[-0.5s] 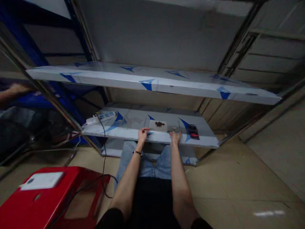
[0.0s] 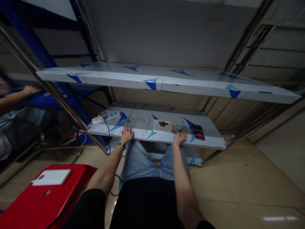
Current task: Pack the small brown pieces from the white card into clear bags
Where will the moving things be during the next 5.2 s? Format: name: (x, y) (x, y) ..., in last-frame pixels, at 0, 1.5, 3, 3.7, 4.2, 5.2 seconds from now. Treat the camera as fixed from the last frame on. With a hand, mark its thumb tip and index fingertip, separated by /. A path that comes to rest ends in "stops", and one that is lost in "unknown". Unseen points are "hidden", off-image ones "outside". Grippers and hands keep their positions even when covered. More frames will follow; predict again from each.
small clear plastic bag: hidden hidden (159, 128) (158, 129) (153, 136) (153, 137)
right hand: (177, 133)/(182, 130) (166, 129)/(165, 128) (160, 128)/(160, 127) (163, 128)/(158, 127) (155, 138)/(151, 139) (169, 124)/(168, 123)

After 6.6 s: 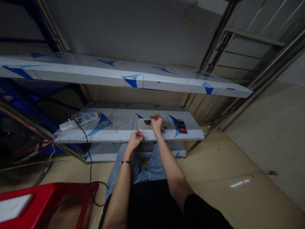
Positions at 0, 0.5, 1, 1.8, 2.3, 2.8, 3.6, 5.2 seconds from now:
small brown piece: (151, 118) (144, 131) hidden hidden hidden hidden hidden hidden
small brown piece: hidden hidden hidden hidden (150, 118) (142, 130) hidden hidden
right hand: (152, 117)/(153, 118) (142, 134)/(143, 133) (143, 133)/(142, 133) (155, 123)/(154, 123) (150, 119)/(151, 118) (143, 130)/(140, 129) (142, 134)/(140, 133) (152, 121)/(152, 121)

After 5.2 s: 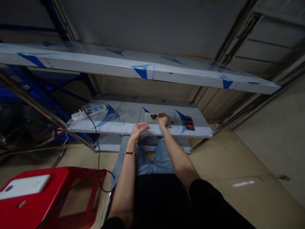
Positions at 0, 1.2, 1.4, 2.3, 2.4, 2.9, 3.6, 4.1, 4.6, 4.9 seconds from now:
small clear plastic bag: (144, 132) (147, 133) (145, 132) (144, 133) (144, 133) (147, 130) (148, 129) (145, 128) (147, 124) (150, 119)
small brown piece: hidden hidden hidden hidden (156, 116) (148, 124) hidden hidden hidden hidden
left hand: (148, 126)/(147, 126) (152, 130)/(151, 130) (150, 127)/(148, 128) (149, 128)/(148, 129) (150, 129)/(148, 129) (150, 130)/(149, 127) (151, 127)/(151, 125) (143, 122)/(144, 121) (146, 121)/(145, 119) (148, 124)/(147, 123)
right hand: (159, 116)/(158, 116) (149, 124)/(148, 124) (158, 121)/(155, 117) (159, 118)/(158, 118) (158, 118)/(157, 117) (148, 125)/(147, 125) (151, 121)/(148, 121) (146, 125)/(145, 127) (147, 124)/(148, 124) (150, 122)/(151, 122)

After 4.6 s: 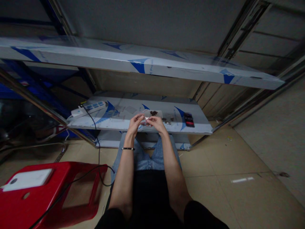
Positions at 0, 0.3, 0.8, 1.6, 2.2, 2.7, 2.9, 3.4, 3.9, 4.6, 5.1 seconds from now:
small clear plastic bag: (146, 121) (149, 116) (148, 113) (148, 113) (146, 118) (146, 121) (147, 121) (143, 120) (146, 119) (147, 127) (149, 126)
left hand: (144, 117)/(144, 115) (147, 120)/(146, 119) (147, 119)/(145, 119) (147, 118)/(146, 118) (145, 116)/(145, 118) (144, 115)/(146, 119) (145, 115)/(146, 119) (140, 114)/(141, 116) (146, 113)/(146, 114) (146, 121)/(146, 122) (148, 120)/(148, 121)
right hand: (146, 121)/(147, 121) (149, 118)/(150, 118) (150, 117)/(151, 117) (151, 115)/(150, 115) (148, 118)/(149, 119) (150, 115)/(149, 118) (150, 115)/(150, 117) (147, 114)/(148, 117) (148, 114)/(149, 116) (148, 121)/(149, 123) (151, 121)/(152, 123)

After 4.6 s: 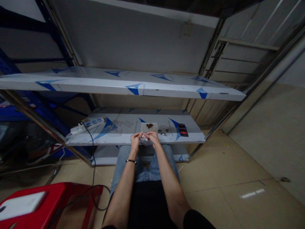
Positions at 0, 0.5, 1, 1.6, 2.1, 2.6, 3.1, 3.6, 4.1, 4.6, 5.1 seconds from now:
small clear plastic bag: (144, 139) (146, 139) (147, 138) (154, 135) (164, 130) stops
small clear plastic bag: hidden hidden hidden hidden (119, 131) (119, 128) (139, 132) (143, 135) stops
left hand: (143, 134)/(143, 135) (144, 133)/(144, 134) (146, 133)/(146, 134) (137, 131)/(139, 131) (121, 138)/(121, 134) (121, 132)/(121, 128) (138, 129)/(139, 129) (143, 133)/(143, 134) (144, 134)/(146, 129) (142, 133)/(142, 134) (143, 134)/(143, 133)
right hand: (144, 134)/(146, 136) (147, 133)/(148, 135) (147, 132)/(148, 133) (156, 127)/(156, 129) (168, 127)/(172, 123) (162, 126)/(164, 121) (141, 125)/(141, 128) (144, 128)/(146, 131) (148, 131)/(148, 132) (146, 133)/(147, 133) (149, 134)/(150, 132)

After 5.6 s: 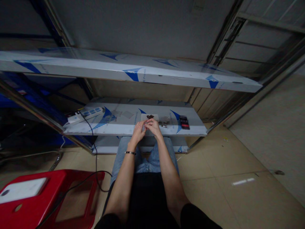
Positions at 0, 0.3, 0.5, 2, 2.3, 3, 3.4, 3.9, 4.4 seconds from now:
small clear plastic bag: (145, 127) (145, 126) (144, 130) (140, 133) (141, 133) (142, 132) (141, 131) (142, 130) (142, 129)
small brown piece: hidden hidden hidden hidden hidden hidden (151, 115) (144, 124) hidden
left hand: (146, 128)/(148, 121) (145, 127)/(148, 123) (144, 130)/(146, 129) (143, 135)/(145, 134) (145, 133)/(146, 133) (145, 134)/(146, 133) (145, 133)/(145, 131) (145, 131)/(145, 130) (147, 129)/(147, 127)
right hand: (145, 124)/(147, 123) (149, 124)/(144, 126) (146, 130)/(140, 131) (151, 119)/(150, 119) (150, 121)/(150, 121) unknown

